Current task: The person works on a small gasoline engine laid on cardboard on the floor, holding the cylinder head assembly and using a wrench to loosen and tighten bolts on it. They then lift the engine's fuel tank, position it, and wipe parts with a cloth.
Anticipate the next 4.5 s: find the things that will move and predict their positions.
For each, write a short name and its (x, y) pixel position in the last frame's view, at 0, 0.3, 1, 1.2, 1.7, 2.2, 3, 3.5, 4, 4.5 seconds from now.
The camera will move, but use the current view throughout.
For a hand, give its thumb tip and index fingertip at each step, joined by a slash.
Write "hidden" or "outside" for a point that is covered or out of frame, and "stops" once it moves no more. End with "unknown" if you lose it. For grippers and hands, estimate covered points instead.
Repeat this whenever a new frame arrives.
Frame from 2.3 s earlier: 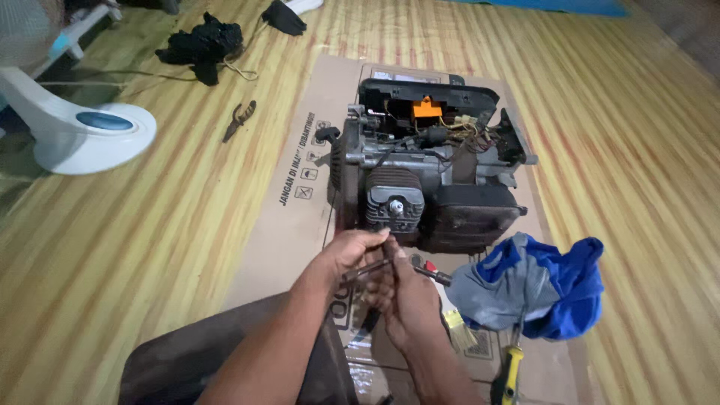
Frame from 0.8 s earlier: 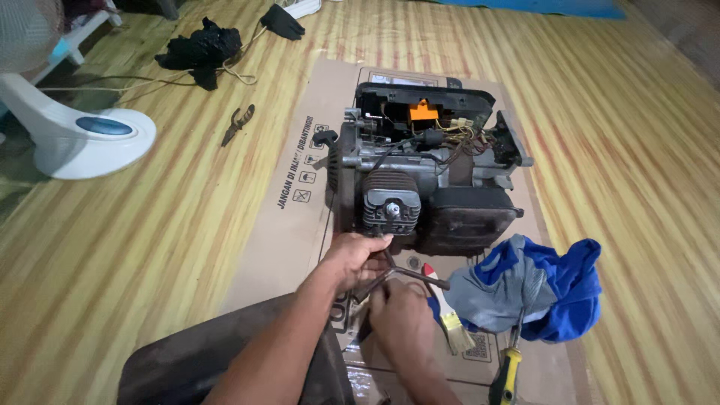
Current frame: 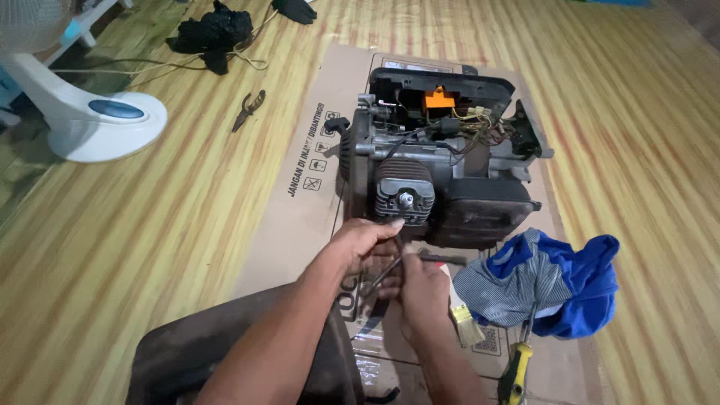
Y-shaped socket wrench: (403, 256) (412, 267) (416, 262) (414, 258) (404, 266) (383, 273) (420, 267) (421, 262) (419, 238) (428, 245)
left hand: (401, 224)/(396, 237) (406, 228)/(405, 235) (411, 230)/(409, 236) (411, 224)/(410, 235) (408, 233)/(405, 243) (407, 231)/(411, 242) (434, 227)/(444, 237) (432, 220)/(439, 217) (404, 237)/(408, 259) (362, 200)/(387, 195)
right hand: (404, 257)/(392, 267) (409, 273)/(426, 266) (413, 267)/(417, 279) (435, 252)/(422, 256) (407, 260)/(393, 266) (384, 278)/(402, 245) (428, 264)/(442, 243) (436, 253)/(445, 240) (433, 250)/(442, 246) (420, 259)/(436, 243)

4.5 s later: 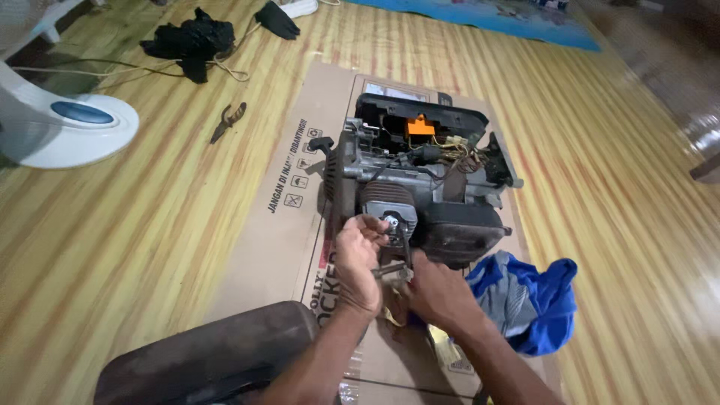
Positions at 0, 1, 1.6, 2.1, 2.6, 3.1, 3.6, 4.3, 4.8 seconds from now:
Y-shaped socket wrench: (406, 266) (406, 268) (372, 287) (374, 272) (372, 279) (370, 280) (372, 287) (378, 264) (380, 265)
left hand: (346, 221)/(370, 216) (404, 207)/(398, 240) (351, 283)/(349, 305) (349, 274)/(352, 288) (304, 248)/(328, 262) (354, 237)/(363, 267) (325, 250)/(337, 274) (316, 238)/(329, 259) (321, 247)/(331, 266)
right hand: (398, 278)/(413, 262) (392, 268)/(401, 275) (382, 311)/(388, 299) (383, 299)/(389, 286) (370, 290)/(381, 286) (359, 287)/(365, 288) (369, 302)/(375, 296) (381, 274)/(392, 276) (386, 276)/(394, 275)

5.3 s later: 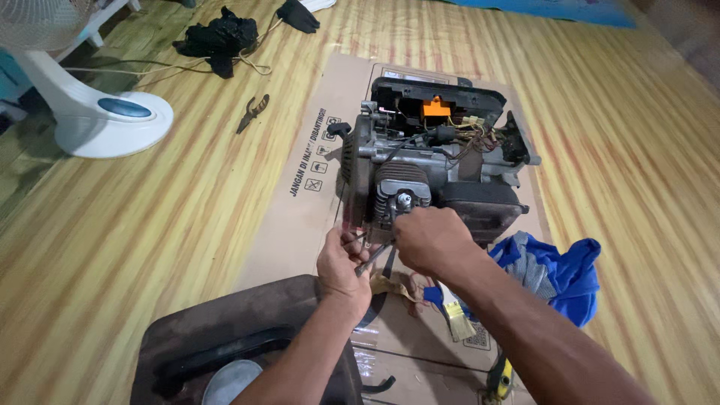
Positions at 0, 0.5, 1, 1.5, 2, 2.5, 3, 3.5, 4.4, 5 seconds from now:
Y-shaped socket wrench: (388, 242) (392, 240) (393, 242) (410, 270) (413, 263) (413, 263) (414, 266) (414, 268) (405, 244) (409, 245)
left hand: (340, 227)/(349, 240) (311, 200)/(341, 196) (371, 174)/(376, 154) (399, 266)/(389, 278) (403, 254)/(398, 282) (381, 238)/(388, 254) (430, 224)/(429, 248) (406, 257)/(398, 272) (398, 250)/(395, 272) (407, 242)/(396, 260)
right hand: (410, 246)/(414, 245) (391, 262)/(410, 250) (369, 264)/(392, 244) (408, 289)/(419, 284) (424, 275)/(429, 267) (416, 289)/(423, 269) (389, 278)/(397, 258) (413, 284)/(422, 272) (410, 280)/(416, 272) (406, 281)/(419, 262)

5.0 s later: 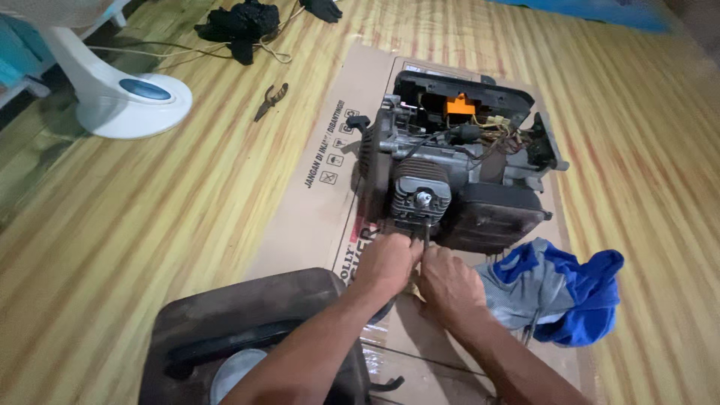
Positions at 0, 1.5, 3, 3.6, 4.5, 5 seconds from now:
Y-shaped socket wrench: (424, 245) (434, 243) (429, 246) (433, 268) (408, 233) (402, 233)
left hand: (423, 243)/(410, 260) (425, 256)/(424, 264) (388, 216)/(404, 236) (400, 236)/(414, 260) (376, 205)/(388, 229) (368, 206)/(381, 225)
right hand: (418, 282)/(433, 263) (433, 265)/(444, 262) (445, 243)/(453, 246) (452, 254)/(459, 256) (427, 258)/(429, 244) (416, 243)/(423, 244)

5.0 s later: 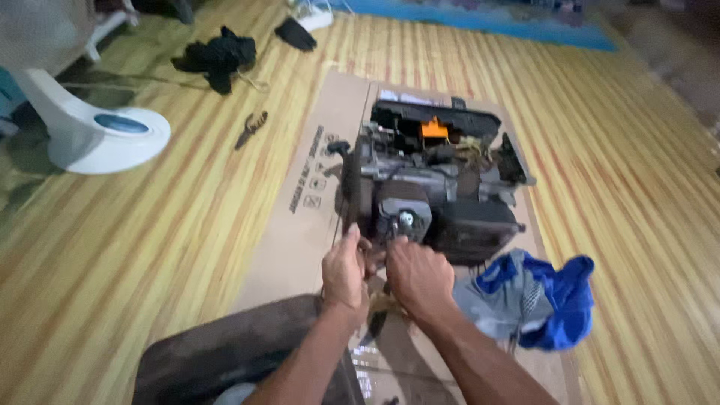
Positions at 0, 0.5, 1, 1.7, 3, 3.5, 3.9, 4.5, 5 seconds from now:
Y-shaped socket wrench: (385, 252) (386, 286) (381, 277) (386, 258) (424, 344) stops
paintbrush with red-tipped handle: (454, 331) (454, 331) (454, 331) (454, 331) (458, 331) (547, 150) (462, 111) (408, 95) (392, 100)
left hand: (350, 226)/(364, 245) (361, 252)/(372, 270) (357, 243)/(366, 260) (367, 248)/(372, 262) (433, 283)/(429, 284) (492, 183)/(483, 179) (466, 172)/(455, 166) (438, 174)/(422, 173) (315, 135)/(328, 137)
right hand: (398, 259)/(405, 260) (399, 286)/(404, 281) (391, 282)/(401, 272) (383, 278)/(399, 270) (431, 287)/(436, 288) (534, 150)/(541, 154) (463, 120)/(459, 121) (398, 111)/(398, 106) (372, 122)/(376, 126)

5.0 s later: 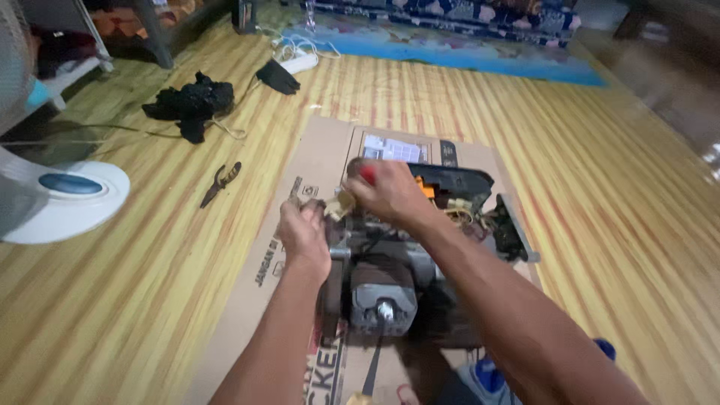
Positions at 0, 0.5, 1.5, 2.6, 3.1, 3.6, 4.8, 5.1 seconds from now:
paintbrush with red-tipped handle: (351, 194) (362, 238) (463, 245) (511, 267) (397, 326) outside outside outside
left hand: (287, 197)/(304, 194) (323, 193)/(341, 187) (473, 283)/(459, 226) (452, 276)/(450, 257) (380, 337)/(377, 316) outside/(360, 401) outside/(251, 394) outside
right hand: (347, 187)/(353, 189) (366, 234)/(370, 231) (457, 255)/(463, 243) (482, 254)/(487, 254) (374, 306)/(381, 310) (357, 378)/(365, 394) (295, 400)/outside outside

